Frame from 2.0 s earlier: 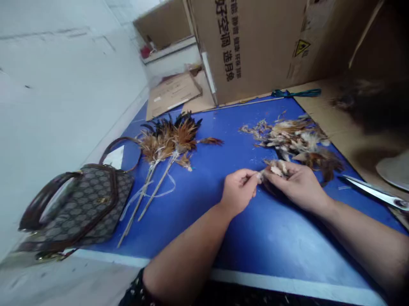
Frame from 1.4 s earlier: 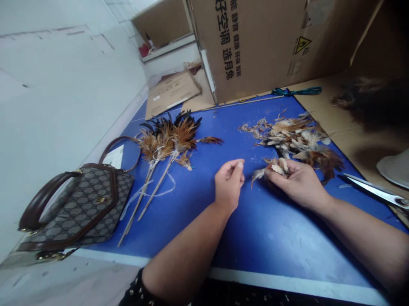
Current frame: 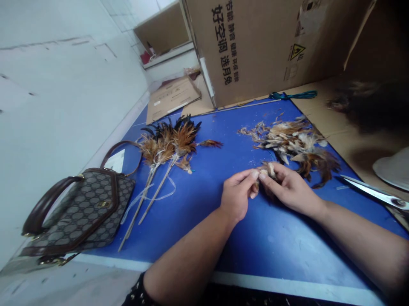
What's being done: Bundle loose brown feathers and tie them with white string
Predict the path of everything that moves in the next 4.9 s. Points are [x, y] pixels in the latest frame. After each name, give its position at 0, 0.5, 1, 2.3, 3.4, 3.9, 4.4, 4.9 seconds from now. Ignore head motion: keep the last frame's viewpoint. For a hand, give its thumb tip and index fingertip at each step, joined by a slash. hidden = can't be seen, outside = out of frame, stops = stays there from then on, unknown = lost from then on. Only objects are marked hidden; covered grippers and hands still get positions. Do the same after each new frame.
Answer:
small bunch of brown and cream feathers: [268, 174] [268, 171] [268, 172] [269, 174] [267, 173] [267, 170] [260, 174] [255, 174]
left hand: [259, 172]/[260, 172] [251, 168]/[250, 170] [259, 174]/[263, 172] [255, 175]/[259, 168] [257, 172]/[260, 174] [252, 167]/[252, 172] [260, 172]/[260, 175] [251, 168]/[251, 173]
right hand: [258, 178]/[262, 182] [261, 171]/[263, 177] [258, 177]/[262, 180] [256, 181]/[264, 186] [257, 180]/[259, 186] [270, 165]/[262, 174] [259, 176]/[261, 182] [264, 171]/[262, 179]

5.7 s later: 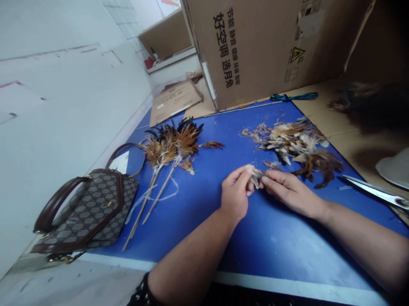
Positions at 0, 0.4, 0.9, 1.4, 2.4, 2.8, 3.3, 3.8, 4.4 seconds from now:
small bunch of brown and cream feathers: [256, 177] [241, 171] [255, 177] [252, 175] [259, 180] [254, 177] [248, 173] [259, 178] [259, 179]
left hand: [252, 167]/[254, 168] [238, 164]/[237, 164] [254, 168]/[255, 171] [254, 167]/[255, 172] [263, 173]/[262, 183] [258, 169]/[257, 178] [251, 167]/[251, 174] [262, 173]/[262, 181] [264, 176]/[263, 182]
right hand: [261, 179]/[263, 190] [267, 173]/[263, 182] [260, 181]/[262, 194] [260, 182]/[267, 194] [264, 176]/[262, 172] [260, 196]/[253, 192] [258, 197]/[266, 203] [262, 176]/[264, 179] [263, 177]/[258, 172]

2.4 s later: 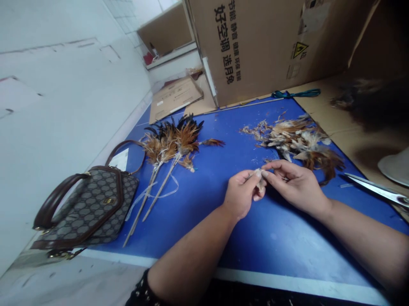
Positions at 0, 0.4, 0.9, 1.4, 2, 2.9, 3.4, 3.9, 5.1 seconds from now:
small bunch of brown and cream feathers: [260, 178] [255, 175] [249, 170] [260, 175] [260, 176] [261, 176] [264, 190] [266, 187] [262, 179]
left hand: [264, 170]/[263, 180] [259, 167]/[258, 175] [252, 164]/[252, 171] [263, 171]/[263, 178] [265, 173]/[264, 180] [264, 172]/[265, 183] [269, 186]/[262, 193] [272, 184]/[267, 194] [265, 175]/[265, 182]
right hand: [265, 174]/[263, 170] [261, 193]/[254, 189] [259, 195]/[266, 201] [263, 174]/[265, 177] [264, 175]/[259, 170] [265, 175]/[257, 168] [267, 186]/[257, 181] [265, 179]/[265, 186] [268, 177]/[259, 172]

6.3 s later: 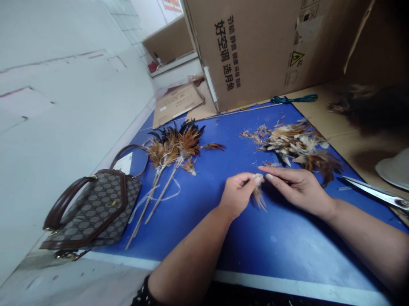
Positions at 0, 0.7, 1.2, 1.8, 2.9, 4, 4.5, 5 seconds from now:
small bunch of brown and cream feathers: [258, 188] [253, 184] [254, 186] [252, 183] [255, 181] stops
single small brown feather: [272, 166] [272, 166] [272, 166] [272, 166] [272, 166] [270, 167] [268, 165] [264, 182]
left hand: [262, 178]/[265, 181] [257, 172]/[257, 175] [257, 172]/[258, 178] [260, 174]/[254, 181] [261, 175]/[262, 183] [260, 175]/[261, 179] [255, 172]/[257, 173] [258, 172]/[261, 177]
right hand: [269, 178]/[259, 169] [275, 173]/[259, 160] [264, 178]/[259, 169] [264, 180]/[258, 174] [284, 168]/[297, 176] [278, 169]/[278, 166] [275, 170]/[275, 173] [270, 178]/[267, 180]

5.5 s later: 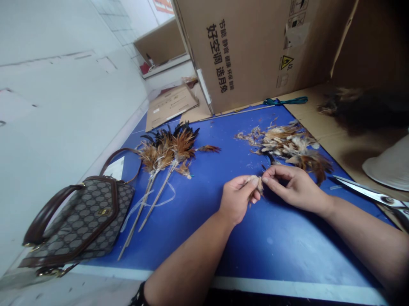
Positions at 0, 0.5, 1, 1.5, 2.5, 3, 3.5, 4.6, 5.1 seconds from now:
small bunch of brown and cream feathers: [257, 184] [260, 188] [257, 186] [254, 183] [247, 180] [243, 177] [242, 176] [248, 179] [250, 181]
small tuft of black feathers: [270, 157] [270, 157] [270, 157] [270, 157] [270, 157] [271, 160] [267, 185] stops
left hand: [259, 179]/[260, 184] [264, 184]/[265, 195] [260, 181]/[262, 186] [259, 178]/[259, 184] [250, 174]/[252, 181] [247, 171]/[249, 177] [246, 171]/[248, 177] [249, 173]/[252, 176] [251, 175]/[254, 171]
right hand: [263, 179]/[265, 184] [262, 181]/[264, 185] [268, 173]/[266, 173] [261, 183]/[254, 176] [272, 170]/[269, 169] [275, 167]/[279, 167] [271, 191]/[284, 197] [261, 172]/[266, 177] [258, 176]/[261, 182]

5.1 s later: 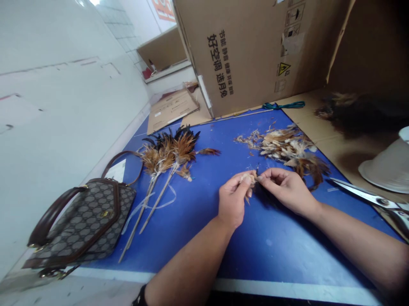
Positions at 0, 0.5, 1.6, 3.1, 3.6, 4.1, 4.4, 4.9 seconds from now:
small bunch of brown and cream feathers: [250, 183] [251, 182] [250, 183] [249, 184] [240, 183] [236, 182] [239, 183] [242, 182]
small tuft of black feathers: [263, 185] [264, 187] [260, 180] [258, 178] [257, 180] [255, 177] [251, 190] [251, 200]
left hand: [251, 177]/[253, 173] [251, 178]/[255, 176] [252, 178]/[254, 180] [251, 177]/[253, 183] [240, 173]/[243, 173] [237, 170]/[238, 173] [241, 171]/[243, 174] [246, 174]/[248, 178]
right hand: [257, 179]/[260, 184] [258, 178]/[261, 183] [265, 177]/[260, 168] [260, 176]/[259, 174] [264, 173]/[264, 177] [261, 174]/[264, 176] [257, 184]/[258, 187] [261, 180]/[257, 180]

